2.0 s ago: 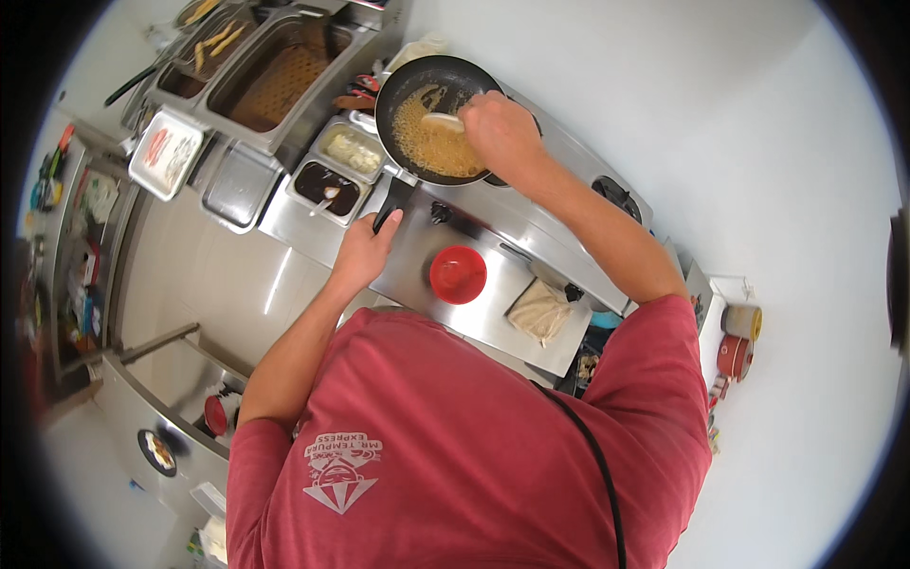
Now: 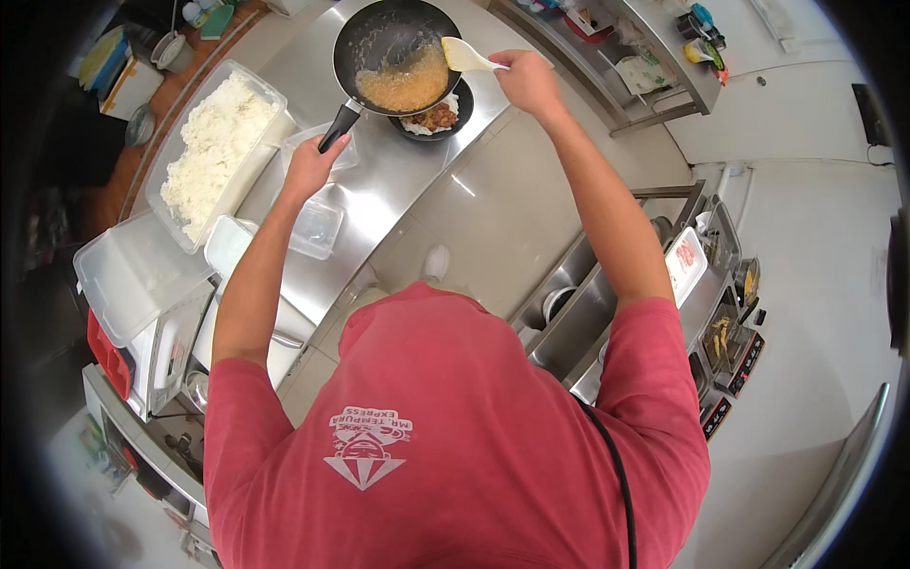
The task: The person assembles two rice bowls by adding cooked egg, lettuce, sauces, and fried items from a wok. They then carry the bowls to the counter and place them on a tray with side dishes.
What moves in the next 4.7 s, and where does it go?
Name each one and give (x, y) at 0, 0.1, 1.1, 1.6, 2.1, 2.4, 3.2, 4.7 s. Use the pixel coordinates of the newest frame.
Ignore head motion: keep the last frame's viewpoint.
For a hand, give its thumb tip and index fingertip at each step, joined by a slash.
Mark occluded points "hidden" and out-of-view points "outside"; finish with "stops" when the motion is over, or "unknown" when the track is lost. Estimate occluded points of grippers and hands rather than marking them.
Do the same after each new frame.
black frying pan: (398, 58) (407, 59) (406, 51) (383, 59) (374, 78) (390, 70) (377, 73) (368, 67)
white plastic rice paddle: (468, 57) (465, 63) (467, 61) (449, 63) (433, 64) (450, 66) (447, 65) (434, 50)
left hand: (348, 137)/(333, 158) (352, 133)/(335, 154) (350, 120)/(332, 136) (329, 128)/(312, 143) (320, 136)/(301, 154) (332, 138)/(314, 152) (322, 131)/(300, 151) (332, 143)/(316, 168)
right hand: (499, 72)/(495, 61) (495, 73)/(490, 63) (492, 75)/(487, 65) (471, 78)/(461, 65) (463, 80)/(451, 69) (481, 85)/(470, 72) (477, 83)/(470, 76) (463, 72)/(458, 64)

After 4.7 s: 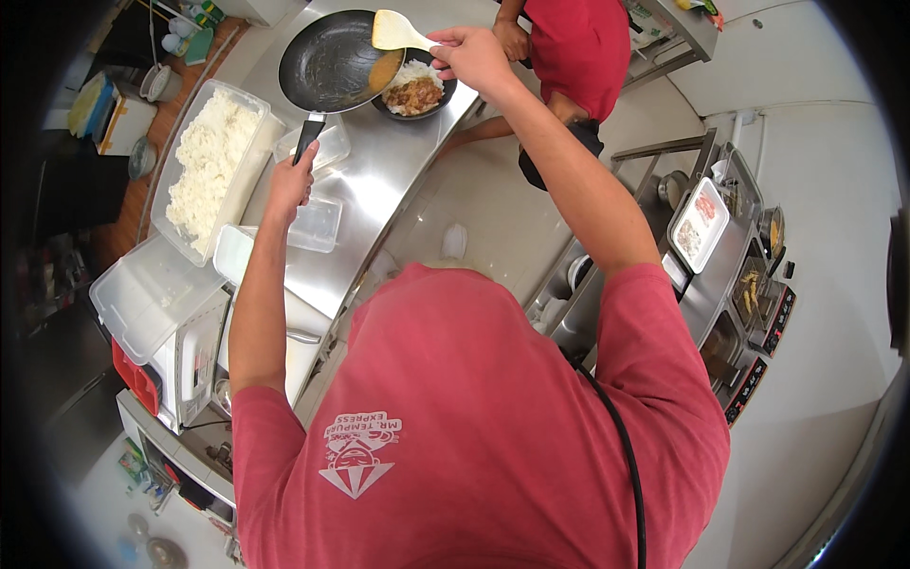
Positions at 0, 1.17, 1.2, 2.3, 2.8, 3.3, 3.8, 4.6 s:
black frying pan: (340, 63) (380, 149) (398, 167) (645, 484) (648, 413) (435, 130) (391, 30) (401, 42)
white plastic rice paddle: (401, 33) (596, 321) (605, 336) (662, 502) (661, 437) (612, 262) (537, 248) (539, 252)
left hand: (317, 143)/(306, 170) (311, 249)/(292, 273) (315, 265)/(296, 288) (604, 476)/(593, 462) (555, 443)/(527, 435) (357, 237)/(337, 245) (335, 98)/(315, 110) (338, 100)/(314, 109)
right hand: (435, 49)/(429, 42) (585, 361)/(588, 339) (593, 377)/(597, 356) (645, 512)/(652, 508) (650, 457)/(652, 454) (616, 316)/(618, 295) (549, 290)/(549, 274) (548, 296)/(548, 280)

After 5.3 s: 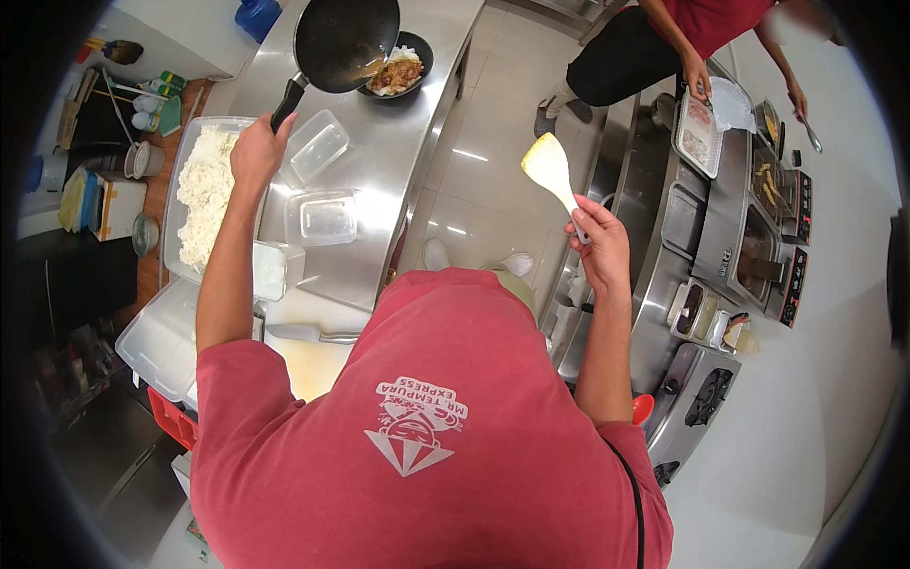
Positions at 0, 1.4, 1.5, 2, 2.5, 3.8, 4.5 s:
black frying pan: (346, 41) (344, 27) (356, 17) (361, 25) (381, 23) (734, 405) (722, 417)
white plastic rice paddle: (552, 174) (384, 29) (403, 42) (388, 52) (403, 50) (700, 485) (743, 375)
left hand: (295, 114)/(273, 129) (308, 118)/(285, 132) (311, 116)/(287, 130) (317, 118)/(293, 131) (314, 122)/(293, 133) (672, 371)/(663, 361) (686, 387)/(673, 372)
right hand: (576, 211)/(571, 198) (418, 30)/(413, 30) (425, 41)/(424, 42) (413, 53)/(415, 55) (421, 65)/(426, 66) (678, 493)/(686, 486) (736, 390)/(738, 382)

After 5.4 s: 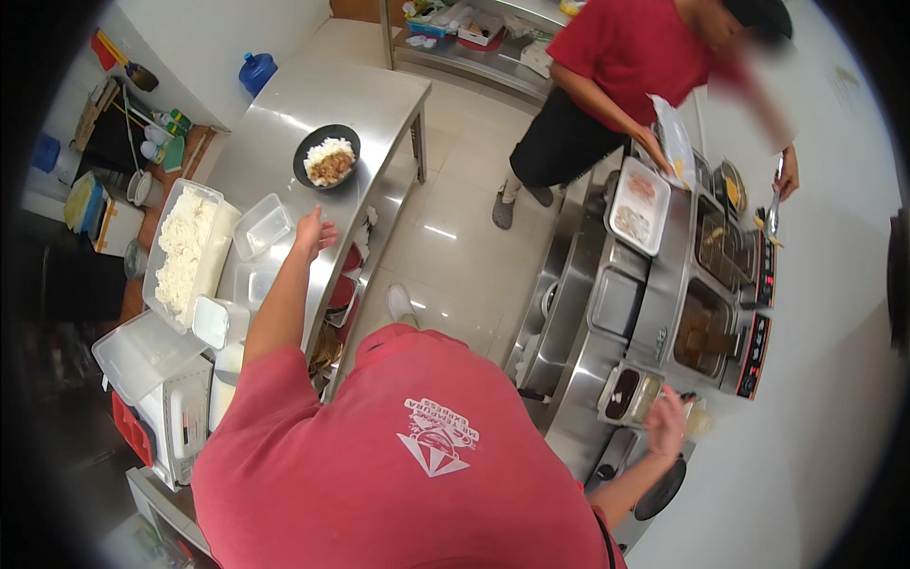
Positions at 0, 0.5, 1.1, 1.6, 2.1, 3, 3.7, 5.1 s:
black bowl of rice and meat: (327, 158) (340, 134) (469, 6) (511, 4) (526, 2) stops
left hand: (321, 206)/(323, 213) (316, 174)/(322, 175) (439, 32)/(443, 35) (485, 17)/(487, 20) (502, 7)/(503, 14) outside/(496, 10) outside/(487, 3) outside/(500, 4)
right hand: (661, 397)/(658, 382) (498, 338)/(495, 342) (530, 198)/(530, 207) (546, 98)/(544, 104) (602, 69)/(599, 76) outside (615, 12)/(616, 15) outside/(628, 2)

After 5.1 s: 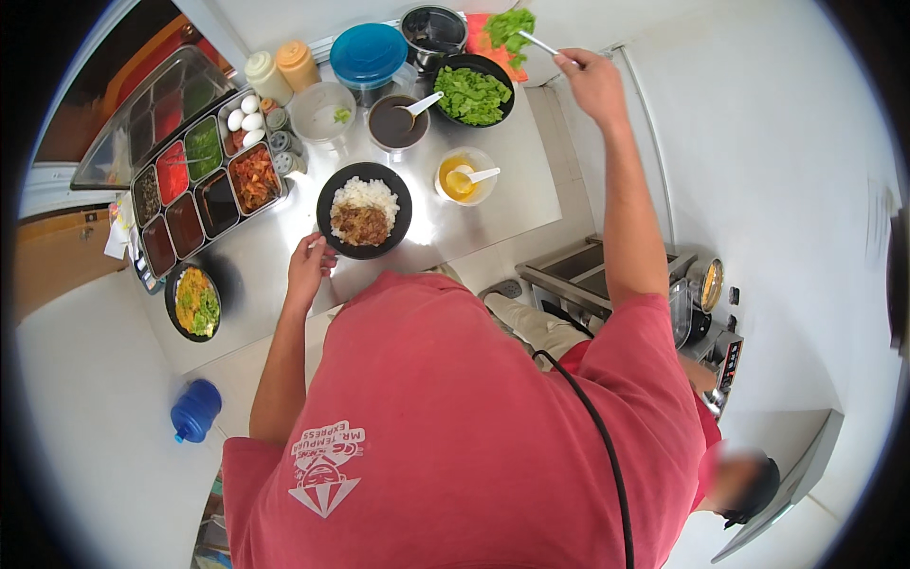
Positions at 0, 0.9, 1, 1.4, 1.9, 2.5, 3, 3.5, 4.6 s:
metal tongs: (546, 47) (387, 180) (390, 181) (402, 190) (406, 212) (406, 197) (368, 192) (361, 189) (363, 196)
bunch of lettuce leaves: (509, 31) (366, 183) (366, 183) (369, 185) (371, 188) (370, 189) (357, 188) stops
right hand: (558, 57)/(562, 54) (404, 181)/(413, 174) (407, 185)/(415, 177) (428, 193)/(434, 190) (433, 213)/(438, 211) (432, 202)/(441, 200) (379, 190)/(385, 181) (382, 185)/(386, 174) (387, 195)/(390, 182)

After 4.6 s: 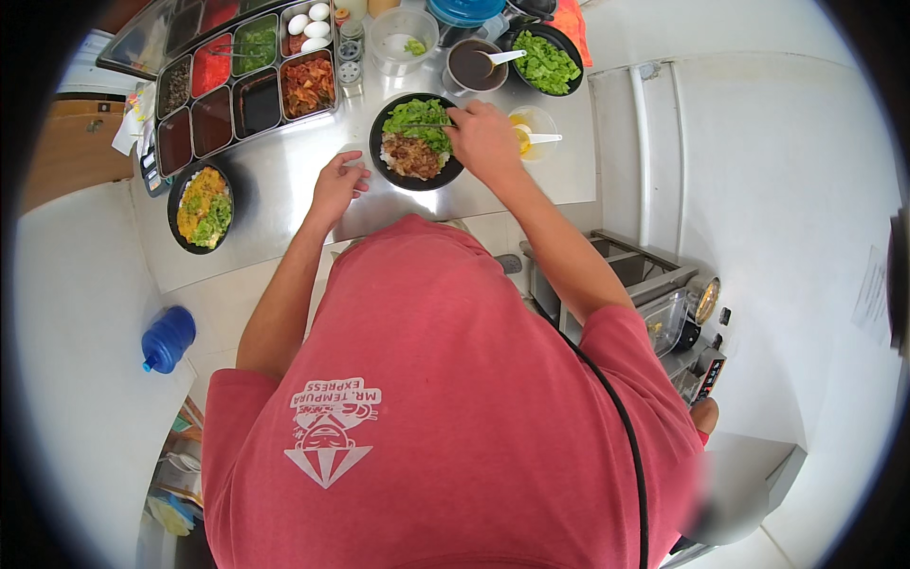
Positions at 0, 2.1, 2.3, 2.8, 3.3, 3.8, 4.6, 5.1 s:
metal tongs: (429, 125) (462, 130) (469, 134) (584, 38) outside (395, 40) stops
orange sauce squeeze bottle: (382, 6) (382, 6) (382, 6) (382, 6) (382, 6) (382, 6) outside (519, 9)
left hand: (361, 165)/(361, 155) (352, 173)/(354, 166) (347, 174)/(350, 168) (341, 174)/(341, 170) (334, 209)/(333, 205) (326, 205)/(327, 202) (324, 263)/(325, 255) (325, 226)/(329, 219)
right hand: (450, 132)/(455, 120) (472, 139)/(479, 140) (479, 146)/(488, 141) (587, 46)/(599, 43) outside (475, 13)/(472, 2) outside outside

